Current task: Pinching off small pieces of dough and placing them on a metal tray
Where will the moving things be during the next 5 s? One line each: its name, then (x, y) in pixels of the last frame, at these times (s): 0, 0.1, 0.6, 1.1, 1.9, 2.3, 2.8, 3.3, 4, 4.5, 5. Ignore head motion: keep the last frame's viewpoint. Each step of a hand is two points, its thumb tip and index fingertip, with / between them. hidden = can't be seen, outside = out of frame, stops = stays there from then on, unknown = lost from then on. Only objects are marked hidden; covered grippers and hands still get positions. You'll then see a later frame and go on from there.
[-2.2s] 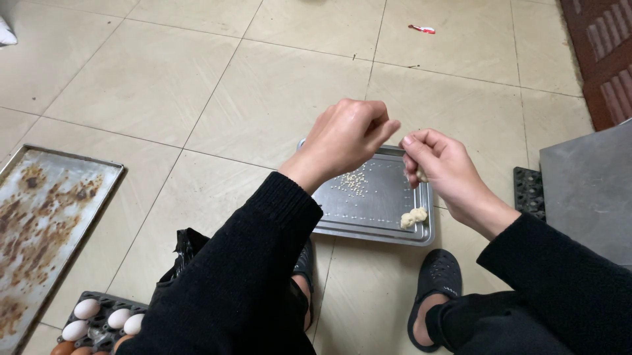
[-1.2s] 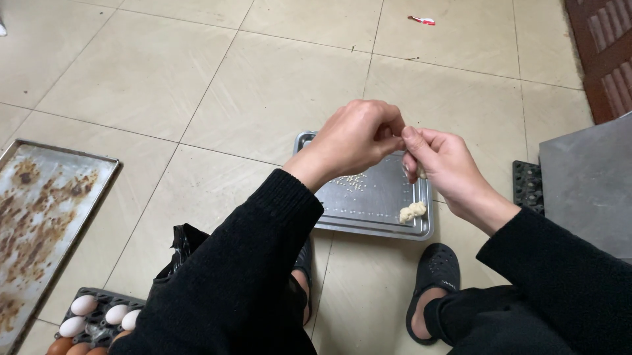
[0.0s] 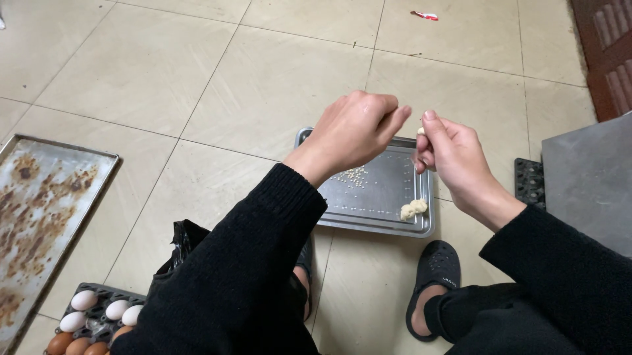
small pale dough lump: (425, 146) (426, 146) (426, 160) (425, 158) (430, 160) (430, 162) (424, 165) (424, 161) (430, 158) (428, 161) (425, 161)
left hand: (397, 113)/(383, 128) (384, 120)/(388, 115) (406, 129)/(410, 123) (410, 117)/(405, 121) (407, 108)/(382, 131) (393, 127)/(401, 121) (402, 130)/(399, 132) (391, 114)/(379, 128) (407, 111)/(381, 132) (397, 125)/(406, 117) (405, 126)/(398, 130)
right hand: (427, 112)/(417, 144) (428, 111)/(418, 144) (418, 118)/(407, 130) (415, 121)/(409, 137) (423, 114)/(414, 145) (419, 118)/(410, 133) (411, 122)/(403, 141) (412, 127)/(404, 146) (423, 112)/(416, 143) (418, 117)/(411, 133) (411, 123)/(406, 137)

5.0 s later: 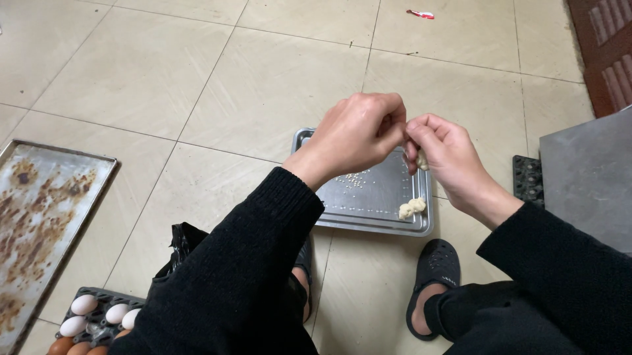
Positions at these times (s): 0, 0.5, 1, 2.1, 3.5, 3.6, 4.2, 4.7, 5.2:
small pale dough lump: (422, 160) (426, 157) (434, 140) (428, 155) (431, 158) (431, 158) (428, 162) stops
left hand: (401, 126)/(394, 129) (387, 117)/(381, 129) (399, 115)/(385, 122) (402, 111)/(395, 122) (410, 122)/(405, 125) (413, 122)/(405, 125) (396, 111)/(386, 127) (383, 114)/(393, 98) (397, 126)/(401, 127)
right hand: (408, 122)/(402, 136) (418, 113)/(412, 130) (438, 101)/(426, 136) (419, 118)/(416, 134) (420, 115)/(414, 127) (419, 116)/(413, 129) (414, 120)/(408, 131) (417, 119)/(411, 133) (411, 121)/(406, 133)

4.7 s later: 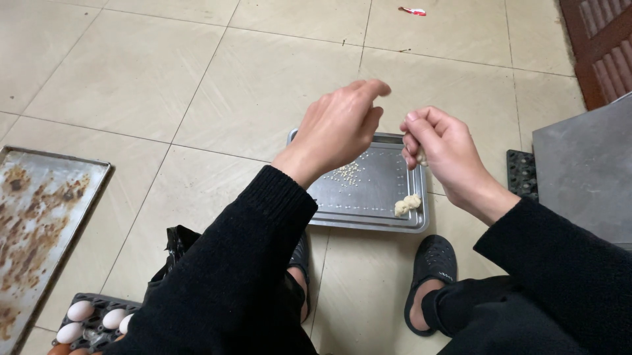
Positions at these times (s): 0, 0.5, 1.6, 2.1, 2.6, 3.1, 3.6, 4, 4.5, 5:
small pale dough lump: (421, 156) (419, 157) (420, 153) (419, 153) (416, 158) (415, 155) (441, 158) (441, 154) (422, 161) (414, 162)
left hand: (374, 111)/(384, 96) (389, 123)/(392, 124) (391, 105)/(373, 125) (378, 118)/(388, 110) (390, 129)/(396, 121) (392, 122)/(390, 123) (366, 109)/(367, 115) (378, 107)/(366, 122) (380, 130)/(388, 118) (384, 133)/(386, 132)
right hand: (408, 115)/(403, 130) (403, 118)/(398, 130) (411, 112)/(402, 137) (410, 115)/(405, 126) (401, 122)/(396, 133) (403, 120)/(398, 136) (427, 125)/(424, 128) (430, 112)/(429, 141) (406, 126)/(403, 134) (395, 129)/(394, 140)

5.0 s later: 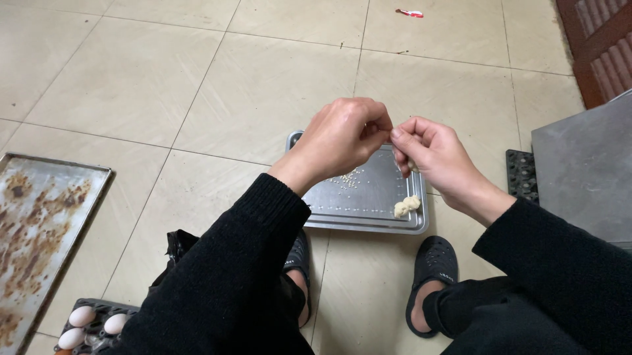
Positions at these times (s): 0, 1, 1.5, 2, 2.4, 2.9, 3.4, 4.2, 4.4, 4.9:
small pale dough lump: (412, 163) (421, 158) (417, 163) (416, 162) (416, 144) (411, 146) (400, 144) (411, 151) stops
left hand: (381, 135)/(383, 134) (374, 105)/(358, 123) (370, 125)/(382, 113) (392, 133)/(392, 128) (391, 117)/(373, 135) (379, 115)/(370, 124) (390, 138)/(389, 139) (389, 128)/(391, 126) (395, 126)/(400, 122) (394, 126)/(395, 126)
right hand: (392, 131)/(391, 142) (408, 114)/(410, 150) (399, 128)/(392, 135) (398, 124)/(388, 144) (407, 153)/(394, 122) (414, 119)/(396, 131) (402, 126)/(391, 120) (405, 129)/(387, 131) (406, 123)/(392, 137) (406, 119)/(395, 133)

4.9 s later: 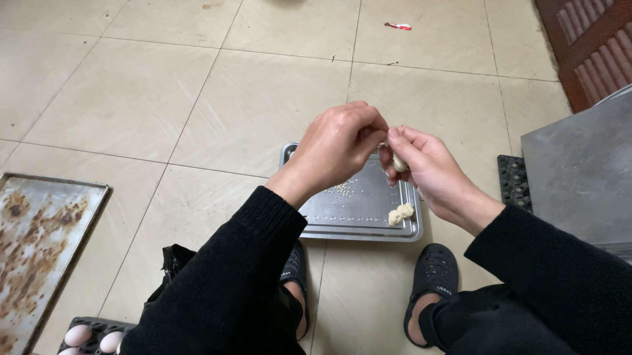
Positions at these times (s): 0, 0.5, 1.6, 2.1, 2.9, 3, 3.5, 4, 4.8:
small pale dough lump: (399, 162) (411, 156) (428, 189) (436, 194) (414, 206) (411, 206) (410, 203) (413, 198) (406, 205)
left hand: (378, 136)/(379, 136) (372, 111)/(359, 125) (340, 167)/(331, 173) (355, 166)/(350, 170) (395, 186)/(401, 175) (395, 187)/(401, 180) (394, 180)/(397, 178) (368, 154)/(365, 155) (392, 186)/(401, 173)
right hand: (390, 129)/(381, 143) (403, 126)/(396, 142) (426, 151)/(410, 177) (429, 162)/(423, 170) (401, 177)/(395, 182) (397, 176)/(390, 184) (396, 174)/(391, 183) (411, 163)/(401, 179) (392, 170)/(387, 183)

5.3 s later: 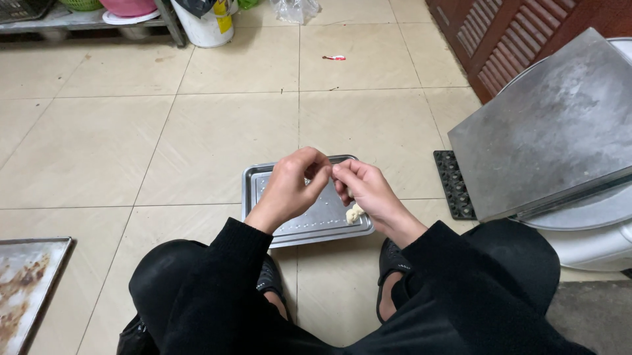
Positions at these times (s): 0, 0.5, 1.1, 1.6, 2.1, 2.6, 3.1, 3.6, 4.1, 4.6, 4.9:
left hand: (328, 169)/(328, 168) (323, 161)/(322, 165) (328, 171)/(330, 156) (330, 169)/(331, 168) (325, 162)/(325, 166) (320, 164)/(322, 153) (333, 172)/(335, 171) (325, 159)/(322, 169) (323, 156)/(315, 171) (334, 171)/(337, 168) (330, 166)/(329, 168)
right hand: (332, 169)/(333, 179) (343, 162)/(343, 169) (339, 163)/(337, 175) (336, 170)/(334, 179) (337, 164)/(339, 179) (342, 162)/(339, 177) (338, 167)/(335, 180) (343, 162)/(342, 184) (351, 154)/(343, 178) (341, 165)/(340, 178) (339, 171)/(337, 182)

